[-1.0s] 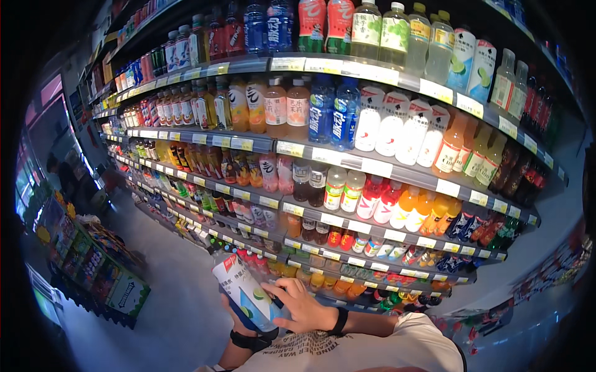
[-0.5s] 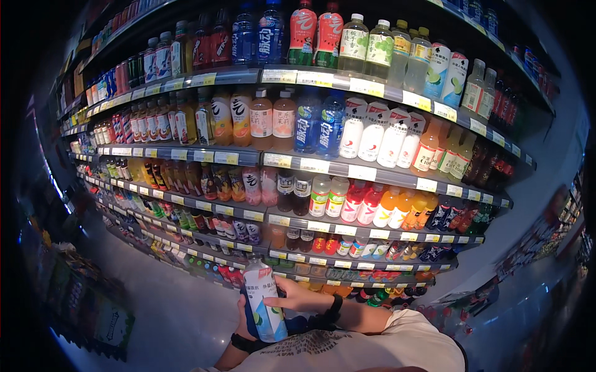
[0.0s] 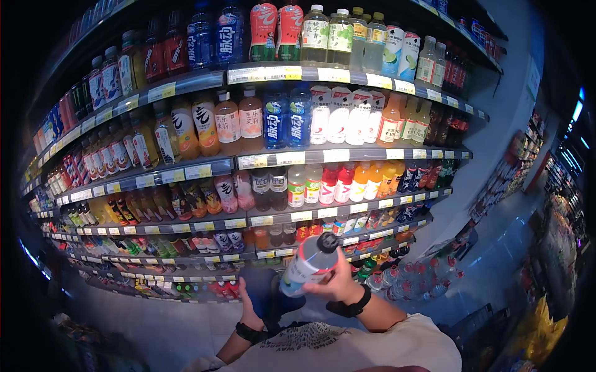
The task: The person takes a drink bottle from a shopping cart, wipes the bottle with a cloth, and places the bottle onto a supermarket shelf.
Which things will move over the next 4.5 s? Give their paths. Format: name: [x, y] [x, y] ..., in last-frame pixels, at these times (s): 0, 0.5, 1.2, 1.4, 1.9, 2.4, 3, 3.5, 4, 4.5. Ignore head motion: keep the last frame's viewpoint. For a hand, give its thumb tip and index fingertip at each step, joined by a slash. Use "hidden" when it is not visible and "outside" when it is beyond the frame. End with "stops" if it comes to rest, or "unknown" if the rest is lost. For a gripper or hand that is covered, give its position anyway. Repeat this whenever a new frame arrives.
white and blue lime drink bottle: [308, 266] [424, 123] [422, 51] [423, 52] [415, 53] [409, 52] [407, 53] stops
dark blue cloth: [266, 293] [251, 292] [294, 263] [293, 267] [287, 268] [285, 270] [291, 271] [291, 267] [301, 263] [303, 261]
left hand: [238, 274]/[273, 270] [220, 273]/[245, 266] [259, 253]/[280, 238] [257, 259]/[274, 243] [253, 263]/[266, 247] [251, 265]/[264, 250] [258, 267]/[271, 253] [259, 262]/[276, 248] [264, 257]/[285, 244] [267, 254]/[286, 241]
right hand: [306, 285]/[312, 240] [412, 124]/[431, 107] [423, 37]/[430, 36] [422, 40]/[428, 38] [415, 42]/[419, 32] [409, 41]/[420, 35] [407, 45]/[422, 35] [405, 44]/[423, 37] [404, 67]/[415, 73] [405, 61]/[418, 65]

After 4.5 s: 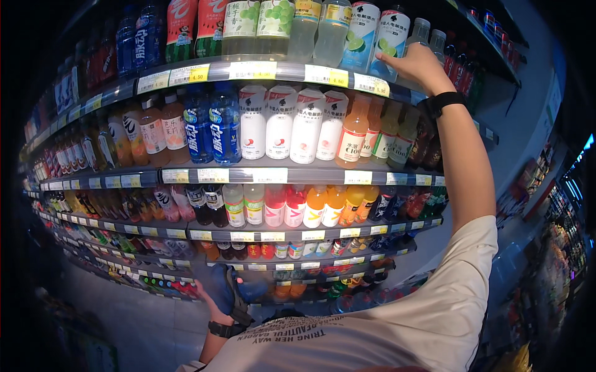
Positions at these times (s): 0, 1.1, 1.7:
dark blue cloth: [233, 288] [218, 277] [221, 273]
left hand: [194, 275]/[218, 264] [184, 271]/[207, 254] [187, 267]/[209, 251]
right hand: [382, 53]/[404, 60] [387, 2]/[389, 3] [384, 4]/[383, 4]

